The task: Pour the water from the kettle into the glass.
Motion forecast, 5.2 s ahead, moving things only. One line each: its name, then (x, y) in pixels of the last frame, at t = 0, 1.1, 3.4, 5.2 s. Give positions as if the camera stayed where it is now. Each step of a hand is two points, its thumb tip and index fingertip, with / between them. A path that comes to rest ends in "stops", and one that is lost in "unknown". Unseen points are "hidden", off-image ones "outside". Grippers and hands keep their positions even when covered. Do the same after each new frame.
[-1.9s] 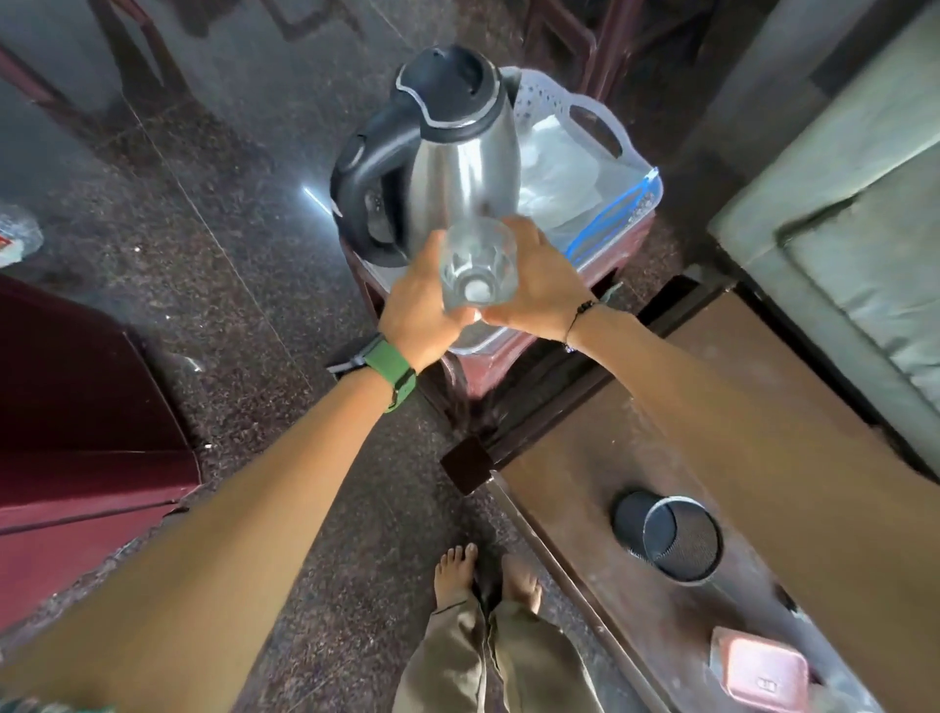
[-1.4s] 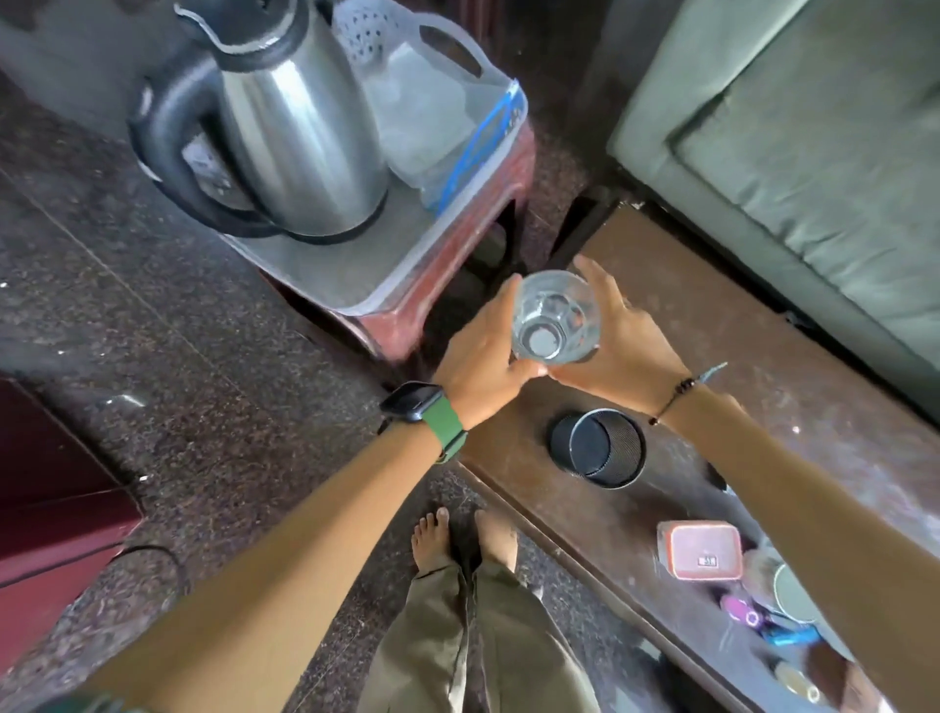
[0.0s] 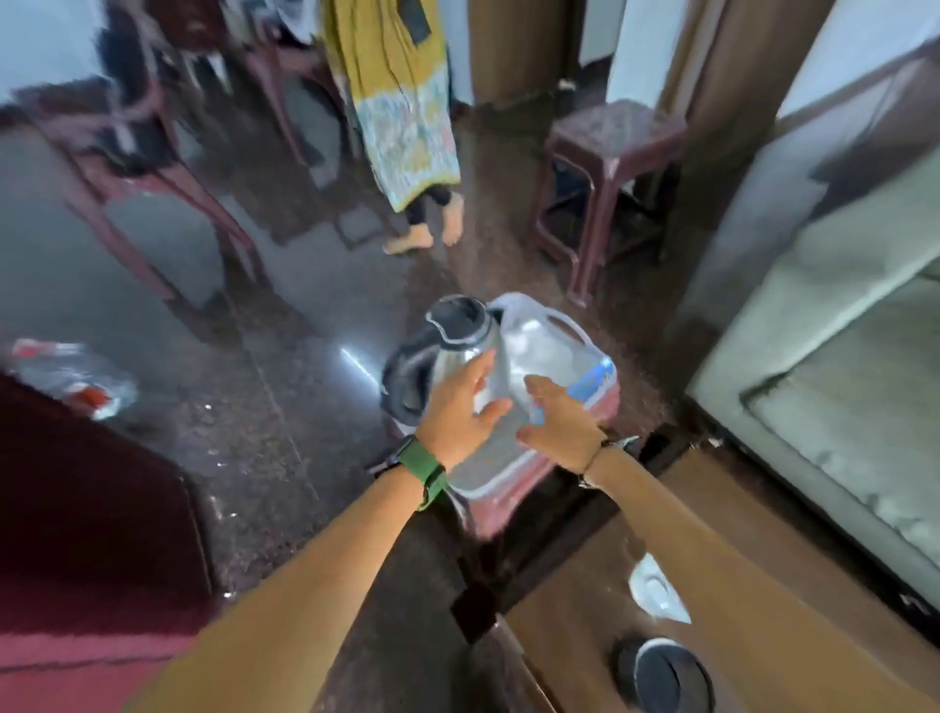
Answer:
steel electric kettle: (452, 357) (469, 330) hidden (880, 709)
left hand: (506, 401)/(489, 353) (429, 340)/(421, 321) unknown
right hand: (518, 433)/(524, 379) (378, 348)/(393, 349) unknown

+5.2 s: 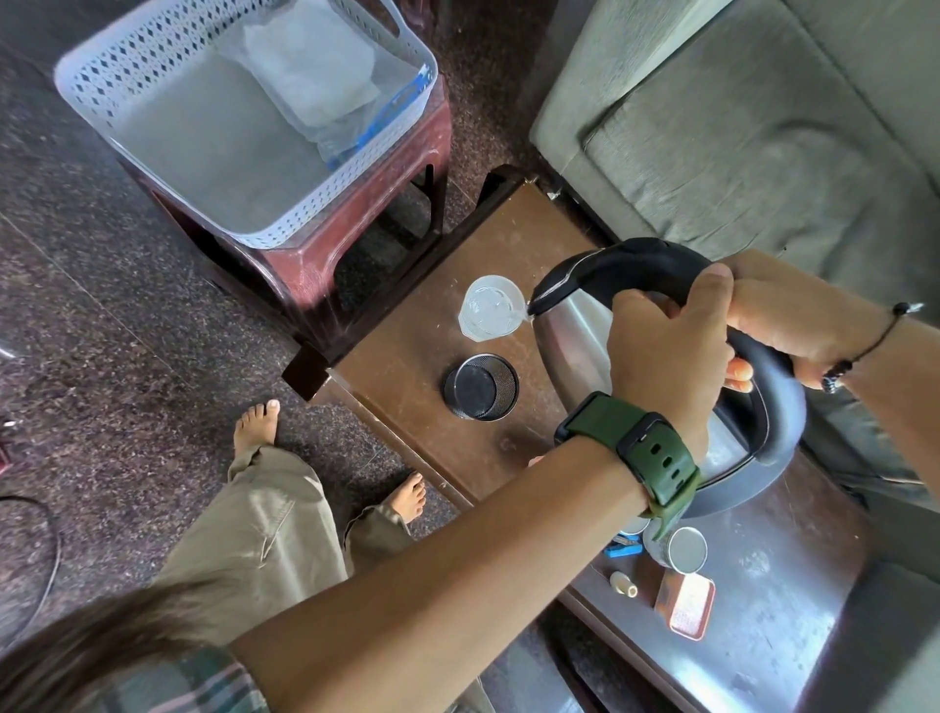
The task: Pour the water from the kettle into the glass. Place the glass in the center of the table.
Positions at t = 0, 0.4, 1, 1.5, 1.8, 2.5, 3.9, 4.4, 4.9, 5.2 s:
steel electric kettle: (639, 360) (639, 360) (576, 362) (503, 311) (371, 193) outside (227, 36) (255, 78) (214, 68) (214, 68)
perforated plastic tray: (247, 112) (247, 112) (247, 112) (247, 112) (247, 112) (247, 112) (260, 71) (285, 100) stops
right hand: (694, 333)/(712, 351) (697, 336)/(720, 359) (639, 390)/(623, 382) (514, 396)/(486, 364) (248, 225)/(255, 164) outside (138, 161)/(143, 153) (236, 217)/(233, 206) (247, 179)/(266, 159) (431, 249)/(453, 227)

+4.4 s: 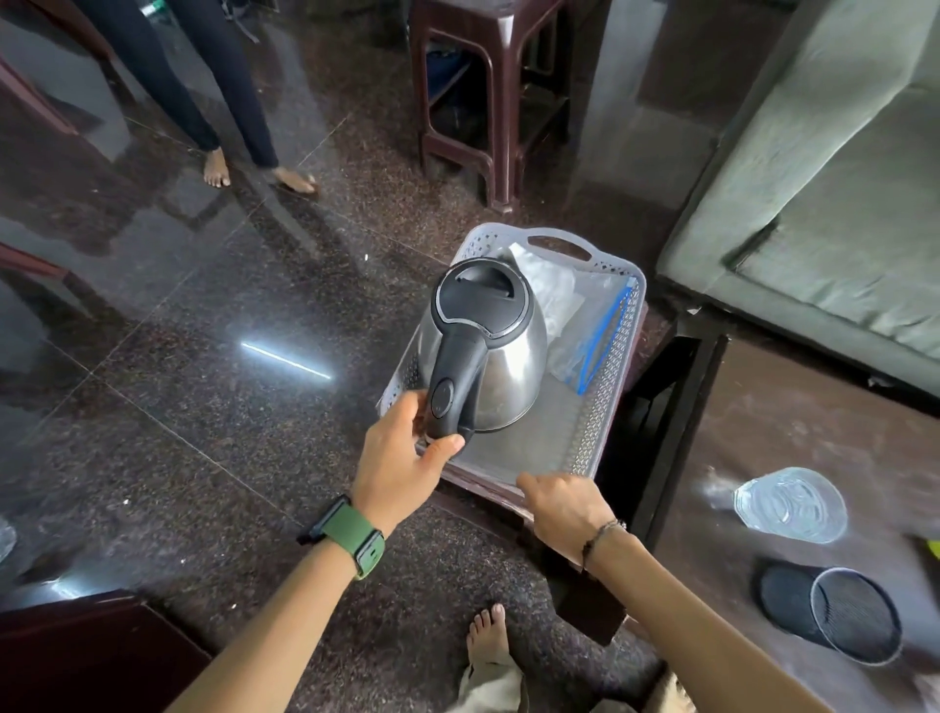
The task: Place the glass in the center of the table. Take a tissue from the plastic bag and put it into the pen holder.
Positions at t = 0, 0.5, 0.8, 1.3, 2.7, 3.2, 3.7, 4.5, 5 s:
clear drinking glass: (792, 504) (792, 504) (792, 504) (792, 504) outside outside outside stops
steel electric kettle: (480, 347) (452, 347) stops
clear zip bag with blue seal: (573, 316) (573, 316) (573, 316) (573, 316) (573, 316) (573, 316) (573, 316) (573, 316) (555, 304)
left hand: (454, 436)/(439, 402) (551, 455)/(504, 399) (734, 493)/(725, 441) (789, 542)/(763, 458) outside outside outside (612, 317)/(550, 256) (586, 362)/(575, 336)
right hand: (540, 499)/(526, 484) (579, 482)/(575, 450) (780, 498)/(780, 461) (840, 543)/(838, 471) outside outside outside (641, 299)/(616, 223) (609, 326)/(582, 307)

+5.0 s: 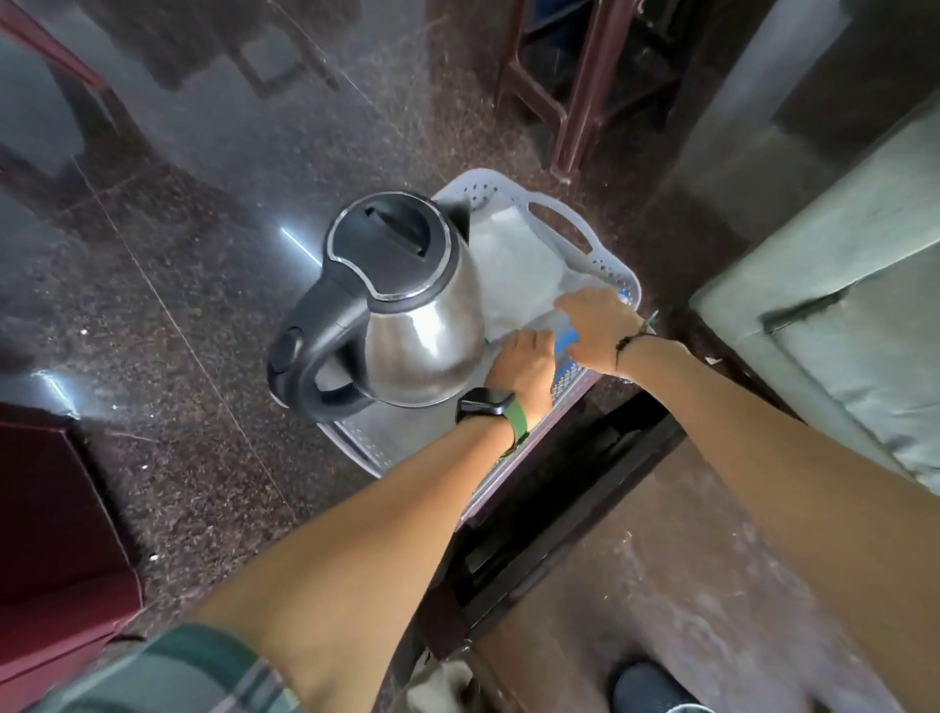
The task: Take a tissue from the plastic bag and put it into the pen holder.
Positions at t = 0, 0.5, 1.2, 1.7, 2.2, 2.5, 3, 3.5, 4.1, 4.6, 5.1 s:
clear zip bag with blue seal: (529, 291) (557, 225) outside outside outside outside outside outside (768, 607) (758, 602) (758, 602)
white tissue: (514, 269) (527, 206) hidden hidden hidden outside hidden hidden outside outside outside
left hand: (535, 369)/(537, 336) (544, 264)/(549, 249) outside unknown
right hand: (579, 339)/(561, 306) (630, 285)/(601, 273) outside outside outside unknown

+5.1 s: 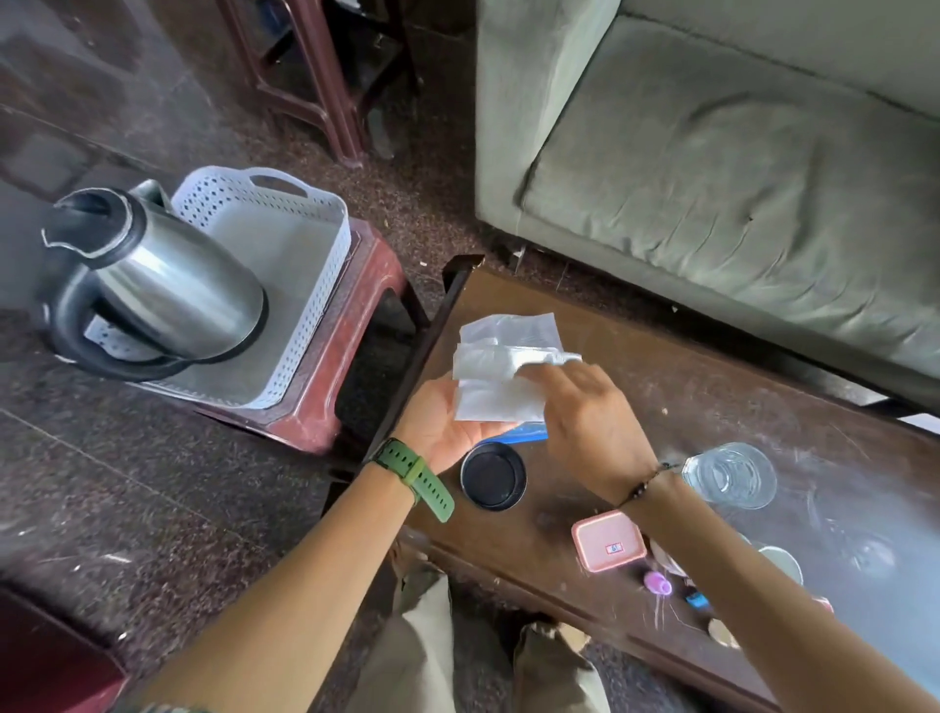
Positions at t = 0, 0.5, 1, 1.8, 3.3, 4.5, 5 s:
white tissue: (504, 382) (485, 397) (497, 457) (502, 484) (798, 446) (804, 493) (834, 501)
black mesh pen holder: (493, 475) (493, 475) (493, 475) (499, 486) (813, 461) (811, 502) (807, 500)
left hand: (489, 380)/(514, 360) (473, 389)/(477, 373) (466, 435)/(484, 417) (476, 493)/(487, 469) (779, 475)/(816, 392) (799, 516)/(825, 440) (588, 377)/(581, 326)
right hand: (567, 411)/(527, 376) (515, 381)/(492, 342) (516, 466)/(514, 448) (531, 500)/(520, 457) (791, 489)/(870, 425) (811, 540)/(870, 472) (715, 413)/(749, 330)

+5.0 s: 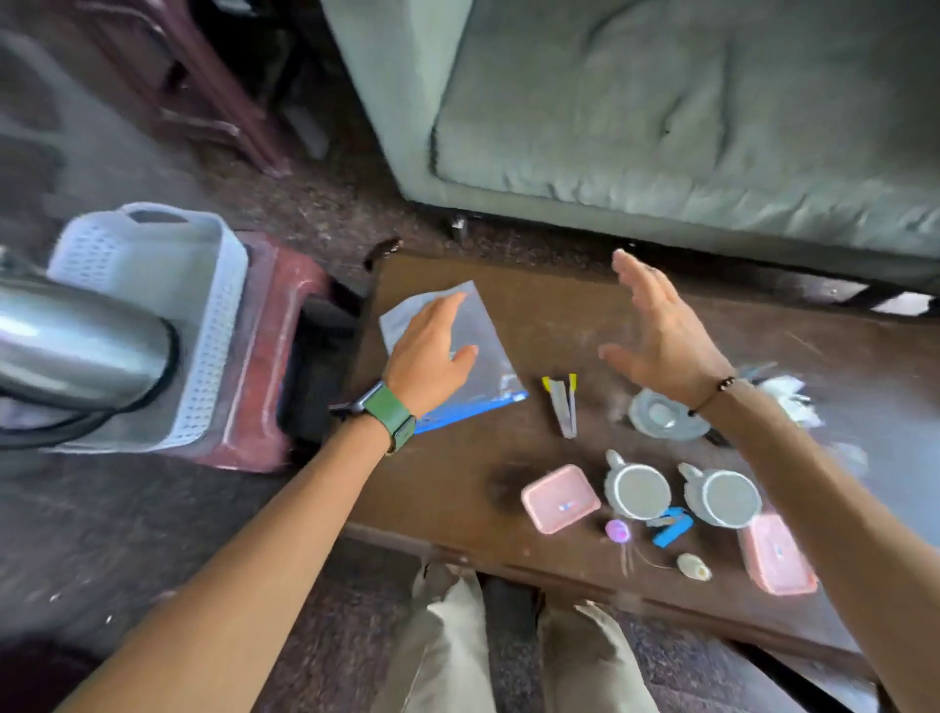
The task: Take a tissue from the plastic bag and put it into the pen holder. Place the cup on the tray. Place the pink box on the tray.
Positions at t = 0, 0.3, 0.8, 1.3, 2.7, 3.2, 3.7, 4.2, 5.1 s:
white cup: (637, 491) (637, 491) (637, 491) (637, 491) (333, 380) (94, 383) (163, 397) (159, 400) hidden
white cup: (723, 497) (723, 497) (723, 497) (723, 497) (464, 325) (113, 304) (164, 341) (162, 340) hidden
left hand: (469, 343)/(457, 291) (388, 360)/(375, 319) (434, 413)/(433, 388) (562, 522)/(558, 459) (290, 369)/(349, 334) (91, 392)/(30, 363) (184, 423)/(136, 414) (170, 391)/(115, 375) (717, 430)/(698, 376)
right hand: (604, 351)/(620, 255) (474, 353)/(479, 285) (503, 392)/(517, 353) (627, 468)/(643, 439) (439, 359)/(474, 304) (124, 323)/(85, 271) (170, 345)/(148, 326) (182, 349)/(148, 310) (778, 444)/(794, 399)

